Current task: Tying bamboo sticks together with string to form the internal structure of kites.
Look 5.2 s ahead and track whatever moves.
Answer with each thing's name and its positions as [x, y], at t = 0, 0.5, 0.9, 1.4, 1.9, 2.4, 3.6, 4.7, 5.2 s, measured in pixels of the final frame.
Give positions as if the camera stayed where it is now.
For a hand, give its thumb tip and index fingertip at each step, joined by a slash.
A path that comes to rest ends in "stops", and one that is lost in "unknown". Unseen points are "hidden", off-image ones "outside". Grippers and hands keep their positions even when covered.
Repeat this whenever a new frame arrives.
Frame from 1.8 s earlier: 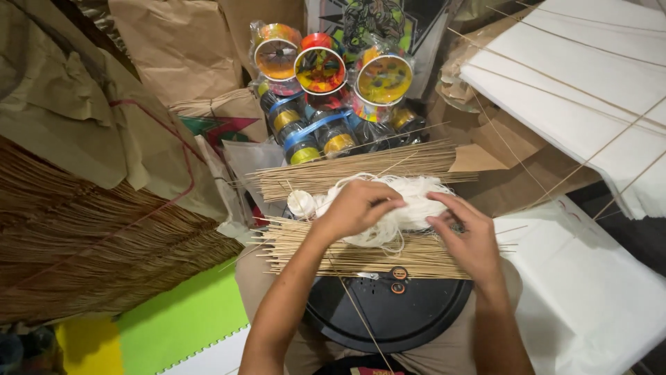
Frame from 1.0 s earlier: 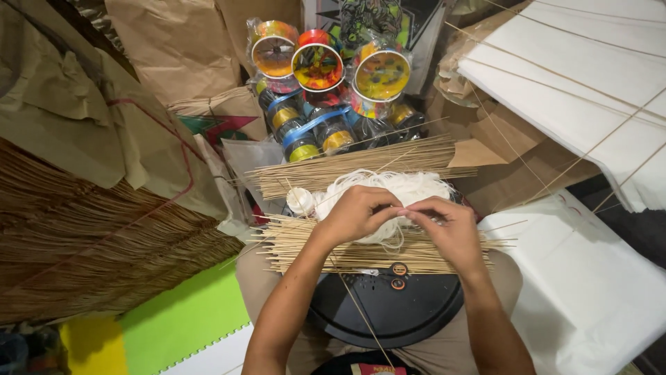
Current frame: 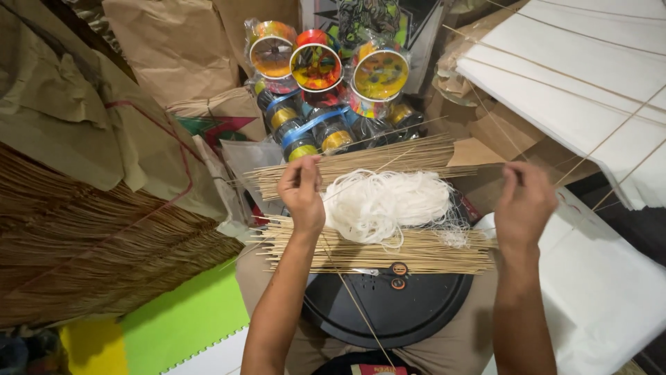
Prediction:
thin strand of white string: [411, 164] [416, 171] [405, 197] [436, 180] [428, 198] [415, 207] [418, 213] [432, 185] [427, 199]
left hand: [309, 163]/[319, 159] [365, 172]/[367, 172] [399, 193]/[401, 197] [383, 189]/[386, 193] [408, 206]/[409, 208] [402, 208]/[405, 209] [412, 211]/[416, 214] [398, 170]/[396, 146] [401, 311]/[401, 291]
right hand: [510, 174]/[509, 165] [478, 186]/[481, 165] [404, 236]/[399, 197] [489, 174]/[485, 169] [450, 204]/[443, 184] [425, 213]/[423, 208] [421, 214]/[423, 205] [431, 186]/[431, 186] [429, 202]/[427, 201]

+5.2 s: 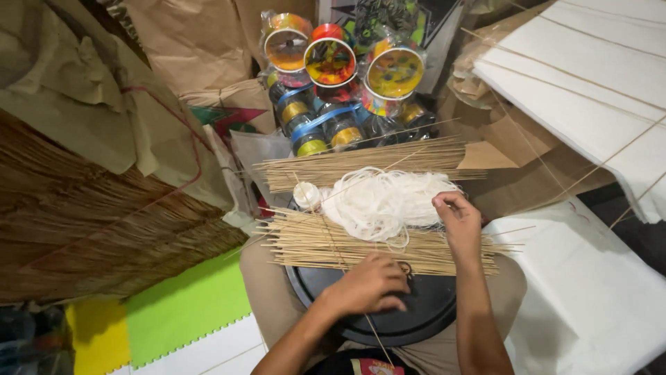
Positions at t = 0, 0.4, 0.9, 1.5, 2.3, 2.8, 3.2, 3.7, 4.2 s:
cross-shaped bamboo kite frame: [317, 211] [317, 211] [313, 213] [316, 212] [335, 209] [335, 208] [324, 203] [289, 169] [245, 156]
thin strand of white string: [435, 200] [434, 203] [419, 213] [366, 227] [342, 212] [341, 214] [345, 219] [347, 241] [357, 266]
left hand: [403, 310]/[405, 291] [364, 279]/[367, 258] [347, 297]/[360, 278] [323, 229]/[325, 226] [347, 232]/[350, 229] [351, 234]/[353, 230] [337, 221]/[338, 216] [311, 196]/[313, 190] [270, 176]/[271, 169]
right hand: [436, 204]/[435, 202] [434, 208]/[433, 206] [422, 218]/[419, 215] [367, 228]/[364, 226] [339, 214]/[338, 212] [341, 216]/[340, 212] [347, 222]/[346, 218] [346, 247]/[344, 243] [357, 270]/[354, 268]

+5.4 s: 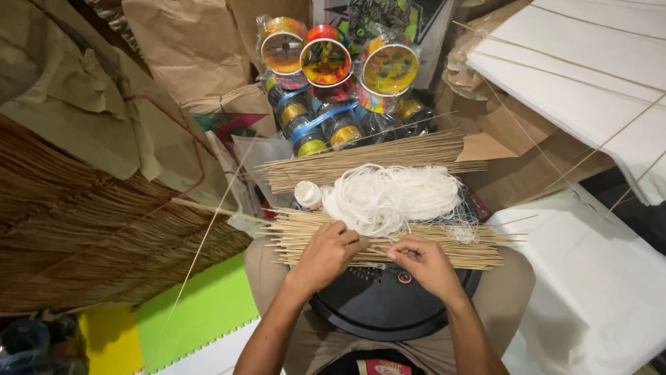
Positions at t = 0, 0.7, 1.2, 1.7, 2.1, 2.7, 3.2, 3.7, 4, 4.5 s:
cross-shaped bamboo kite frame: [216, 210] [200, 234] [252, 331] [261, 326] stops
thin strand of white string: [389, 253] [389, 248] [387, 243] [386, 242] [388, 238] stops
left hand: [362, 247]/[364, 249] [371, 258]/[373, 259] [372, 255]/[380, 251] [379, 251]/[383, 247] [382, 242]/[387, 238] [386, 241]/[389, 237] stops
right hand: [392, 258]/[388, 257] [390, 252]/[386, 250] [392, 248]/[387, 244] [388, 245]/[386, 241] [391, 240]/[388, 238] stops

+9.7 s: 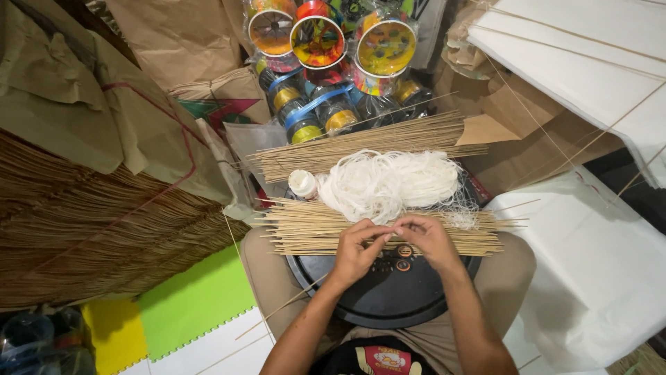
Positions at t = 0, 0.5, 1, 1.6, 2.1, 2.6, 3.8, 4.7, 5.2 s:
cross-shaped bamboo kite frame: [263, 320] [254, 302] [250, 292] [252, 296] [225, 263] [225, 278] [219, 269] [225, 269] [231, 284]
left hand: [389, 236]/[393, 230] [381, 239]/[387, 234] [379, 233]/[383, 229] [380, 231]/[385, 226] [380, 241]/[385, 237] [376, 239]/[381, 236] [374, 246]/[377, 245] [377, 246]/[381, 244] [377, 239]/[382, 237]
right hand: [390, 232]/[388, 226] [394, 230]/[393, 229] [391, 232]/[388, 227] [387, 231]/[386, 224] [393, 232]/[392, 231] [393, 238]/[391, 235] [386, 242]/[384, 240] stops

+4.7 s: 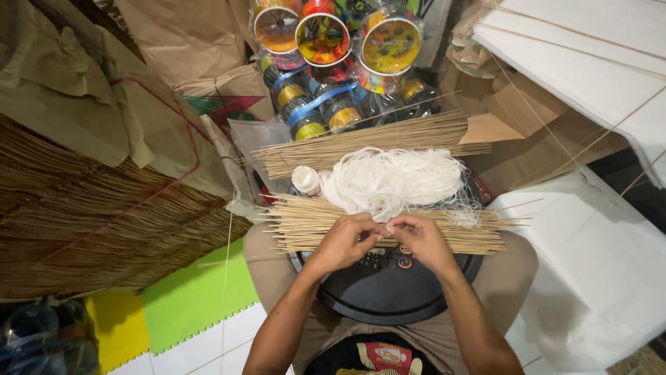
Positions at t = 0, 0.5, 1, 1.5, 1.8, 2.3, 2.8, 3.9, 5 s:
cross-shaped bamboo kite frame: [227, 261] [233, 276] [234, 265] [246, 287] [250, 288] [251, 289] [246, 289] [257, 301] [259, 306]
thin strand of white string: [388, 229] [387, 229] [386, 229] [387, 225] [387, 226] [387, 223] [383, 222] [379, 219] [397, 216]
left hand: [378, 240]/[383, 238] [378, 234]/[384, 232] [376, 234]/[381, 232] [377, 232]/[381, 228] [377, 229]/[382, 226] [377, 229]/[381, 225] [377, 228]/[381, 223] [374, 225]/[380, 218] [360, 209]/[366, 200]
right hand: [388, 232]/[385, 227] [385, 235]/[384, 230] [388, 238]/[386, 233] [399, 246]/[399, 245] [400, 239]/[396, 232] [400, 231]/[399, 209] [378, 240]/[381, 209] [378, 244]/[382, 214] [430, 231]/[429, 231]

